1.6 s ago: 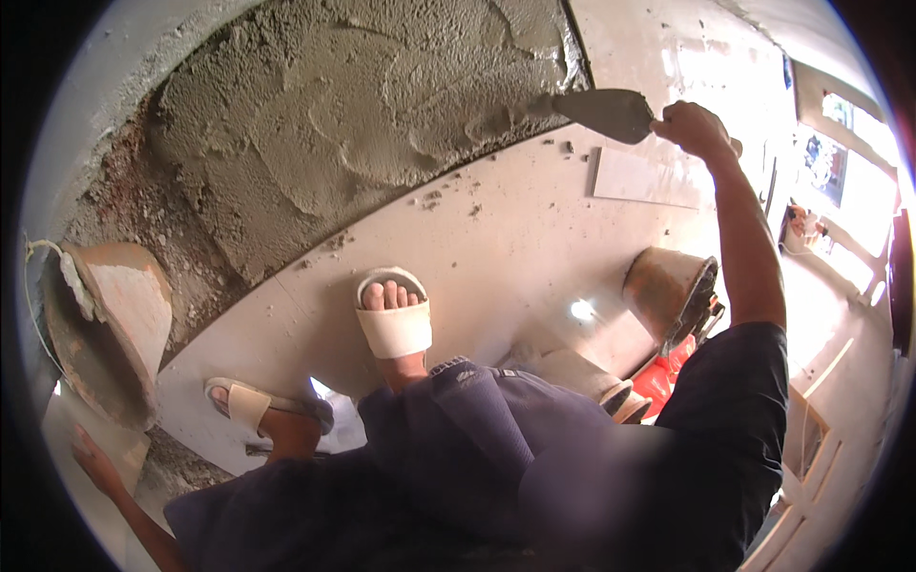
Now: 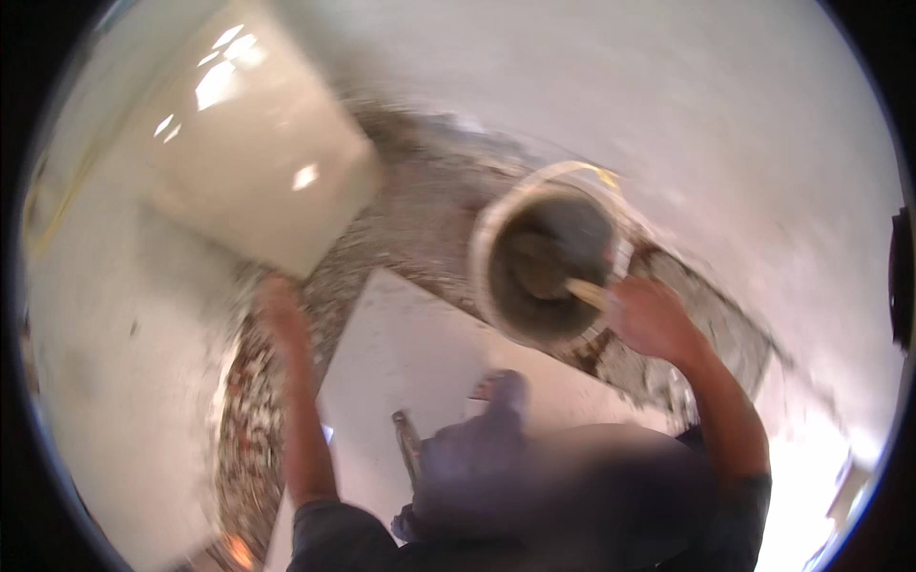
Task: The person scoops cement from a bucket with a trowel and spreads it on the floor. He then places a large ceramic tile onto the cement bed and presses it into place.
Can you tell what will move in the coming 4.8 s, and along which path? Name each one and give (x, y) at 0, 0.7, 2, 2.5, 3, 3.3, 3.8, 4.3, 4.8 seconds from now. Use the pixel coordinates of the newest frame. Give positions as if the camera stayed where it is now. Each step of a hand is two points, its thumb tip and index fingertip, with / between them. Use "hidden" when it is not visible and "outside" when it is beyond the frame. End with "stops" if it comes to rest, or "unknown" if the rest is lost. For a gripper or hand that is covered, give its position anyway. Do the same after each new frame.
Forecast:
wooden-handled trowel: (561, 279) (579, 291) stops
large beige ceramic tile: (243, 146) (256, 152) outside (833, 303) (713, 402) (684, 375) (683, 357) (685, 353) (681, 349)
left hand: (279, 286)/(270, 273) (179, 77)/(171, 66) unknown
right hand: (603, 310)/(608, 307) (591, 393)/(605, 399) (799, 266)/(772, 235) (819, 448)/(805, 440) (741, 480)/(729, 489) (743, 426)/(737, 437) (748, 394)/(743, 404) (749, 387)/(747, 397) (725, 396)/(734, 401)

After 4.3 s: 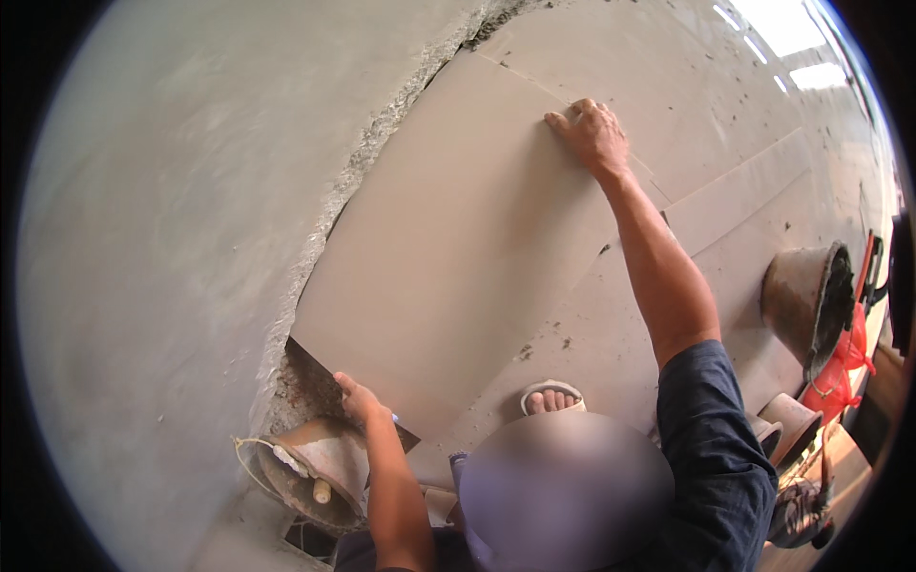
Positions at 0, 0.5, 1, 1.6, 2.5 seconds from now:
large beige ceramic tile: (458, 236) (463, 232) (462, 244) (458, 249) (421, 310)
left hand: (336, 371)/(354, 384) (328, 369)/(351, 380) (330, 369)/(349, 376) (341, 366)/(344, 378) (405, 362)/(364, 357)
right hand: (550, 117)/(577, 108) (541, 192)/(567, 157) (624, 178)/(642, 165) (606, 179)/(623, 158) (506, 237)/(519, 190)

